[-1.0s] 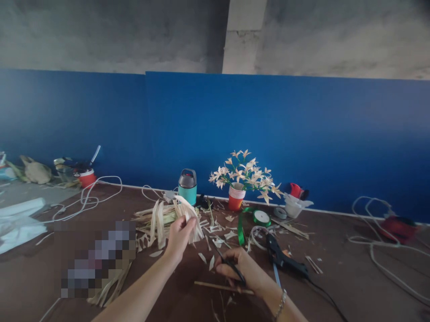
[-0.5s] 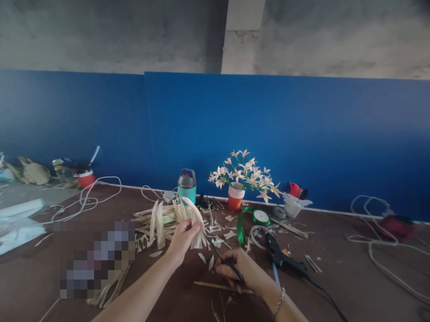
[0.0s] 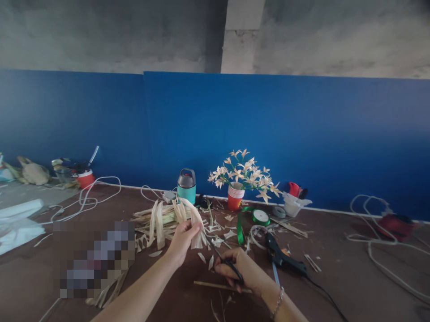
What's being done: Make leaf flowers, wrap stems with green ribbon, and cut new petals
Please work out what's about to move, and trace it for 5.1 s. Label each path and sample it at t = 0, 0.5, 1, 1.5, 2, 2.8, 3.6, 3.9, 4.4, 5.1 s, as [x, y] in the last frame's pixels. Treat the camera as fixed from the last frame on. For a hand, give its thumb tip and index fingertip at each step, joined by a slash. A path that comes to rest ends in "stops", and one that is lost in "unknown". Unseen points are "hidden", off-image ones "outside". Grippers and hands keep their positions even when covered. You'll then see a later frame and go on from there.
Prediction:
black-handled scissors: [225, 261] [226, 262] [227, 263] [227, 267] [227, 268] [227, 266] [230, 271] [230, 269] [229, 265] [229, 261]
pale corn husk strip: [196, 215] [195, 216] [197, 222] [197, 224] [197, 222] [198, 222] [199, 223] [199, 223] [198, 222] [196, 221]
right hand: [213, 269]/[214, 272] [213, 268]/[217, 272] [218, 271]/[220, 275] [220, 279]/[220, 280] [222, 280]/[220, 280] [222, 278]/[221, 279] [227, 278]/[228, 282] [225, 278]/[225, 282] [227, 279]/[225, 281] [224, 272]/[224, 275]

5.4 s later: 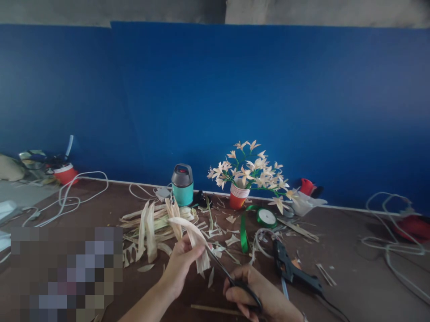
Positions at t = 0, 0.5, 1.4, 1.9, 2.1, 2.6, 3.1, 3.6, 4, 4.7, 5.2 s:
black-handled scissors: [231, 280] [231, 281] [240, 263] [230, 277] [228, 282] [228, 282] [233, 262] [236, 263] [240, 258] [243, 257] [226, 276]
pale corn husk strip: [191, 230] [198, 230] [182, 250] [177, 235] [181, 237] [184, 241] [206, 252] [200, 256] [202, 252] [203, 240] [193, 233]
left hand: [205, 244]/[204, 242] [209, 250]/[206, 241] [203, 243]/[204, 243] [194, 234]/[192, 237] [198, 237]/[197, 240] [202, 240]/[201, 245] [221, 258]/[221, 265] [225, 268]/[224, 273] [214, 256]/[212, 256] [206, 242]/[204, 248] [198, 235]/[195, 241]
right hand: [225, 295]/[225, 297] [224, 297]/[225, 297] [227, 263]/[230, 265] [220, 292]/[218, 283] [218, 298]/[216, 288] [219, 292]/[215, 286] [219, 282]/[223, 260] [219, 279]/[225, 259] [228, 272]/[232, 255] [228, 264]/[231, 255] [220, 293]/[214, 278]

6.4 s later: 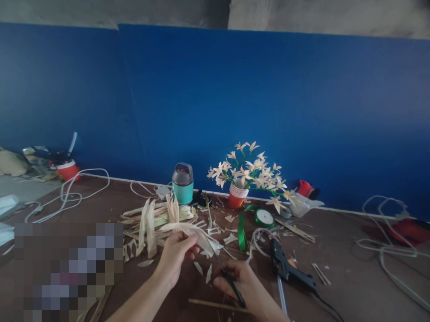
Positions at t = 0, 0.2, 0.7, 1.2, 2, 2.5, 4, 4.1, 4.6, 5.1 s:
black-handled scissors: [227, 276] [227, 277] [225, 276] [227, 281] [227, 287] [227, 288] [228, 283] [227, 282] stops
right hand: [210, 281]/[214, 280] [209, 284]/[215, 284] [212, 288]/[216, 287] [216, 295]/[219, 293] [221, 306]/[219, 298] [219, 308]/[219, 301] [220, 300]/[220, 297] [220, 300]/[221, 297] [220, 298]/[220, 293] [218, 294]/[219, 291]

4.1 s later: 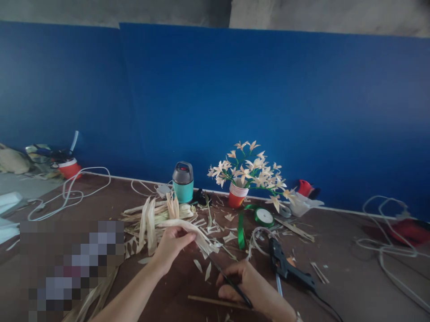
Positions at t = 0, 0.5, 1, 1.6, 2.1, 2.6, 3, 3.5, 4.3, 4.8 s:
left hand: [196, 234]/[197, 237] [199, 235]/[199, 237] [199, 233]/[199, 235] [202, 234]/[202, 237] [202, 236]/[201, 238] [194, 228]/[193, 234] [197, 232]/[197, 234] [201, 237]/[198, 243] [203, 240]/[199, 246] [202, 236]/[200, 242]
right hand: [219, 296]/[220, 294] [219, 295]/[219, 290] [217, 291]/[218, 288] [216, 286]/[218, 286] [216, 287]/[218, 285] [218, 291]/[218, 286] [218, 291]/[219, 289] [217, 291]/[217, 289] [218, 293]/[218, 295] [218, 294]/[219, 289]

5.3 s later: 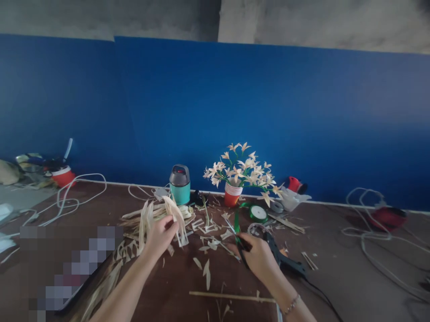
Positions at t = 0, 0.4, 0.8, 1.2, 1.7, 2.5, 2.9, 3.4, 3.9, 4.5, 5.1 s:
black-handled scissors: [240, 242] [236, 238] [220, 230] stops
thin wooden stick: [232, 297] [232, 297] [232, 297] [241, 297] [229, 244] [224, 252] [223, 256] [235, 262] [228, 236] [232, 263] [225, 242]
small husk petal: [198, 263] [198, 263] hidden hidden hidden [215, 250] [214, 248] [207, 242] [210, 234] [208, 243] [209, 235]
left hand: [181, 223]/[178, 229] [171, 221]/[172, 209] [206, 244]/[210, 246] [223, 302]/[224, 295] [212, 237]/[218, 239] [216, 251]/[216, 253] [214, 248]/[215, 252] [210, 245]/[209, 256] [209, 238]/[209, 249] [211, 242]/[207, 255] [209, 239]/[209, 248]
right hand: [230, 245]/[233, 245] [229, 240]/[234, 230] [223, 231]/[230, 234] [221, 228]/[223, 227] [228, 251]/[225, 259] [218, 248]/[209, 247] [219, 255]/[209, 242] [224, 263]/[206, 238] [232, 236]/[228, 219] [221, 259]/[206, 239] [227, 239]/[224, 222]

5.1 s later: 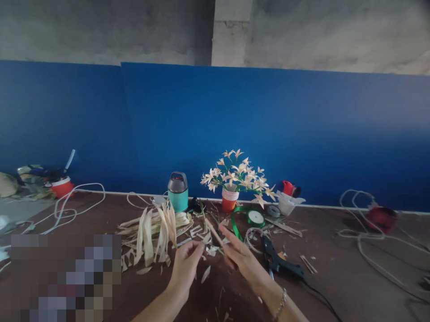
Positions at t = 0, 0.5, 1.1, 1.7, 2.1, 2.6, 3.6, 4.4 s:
thin wooden stick: [222, 245] [219, 257] [218, 258] [233, 269] [234, 269] [234, 245] [239, 258] [229, 263]
small husk petal: [207, 239] [211, 248] [209, 251] [204, 246] [204, 246] [207, 241] [237, 296] [237, 296]
small husk petal: [206, 274] [206, 274] [206, 274] [206, 274] [206, 274] [206, 274] [209, 272] [212, 247]
left hand: [206, 242]/[207, 253] [207, 248]/[210, 251] [208, 250]/[213, 262] [207, 249]/[208, 264] [208, 249]/[209, 263] [207, 245]/[210, 259] [199, 274]/[203, 277] [214, 251]/[214, 261]
right hand: [225, 242]/[221, 227] [215, 259]/[207, 243] [213, 257]/[206, 248] [225, 271]/[205, 243] [224, 269]/[205, 245] [236, 244]/[227, 225] [229, 251]/[225, 252] [218, 255]/[208, 245]

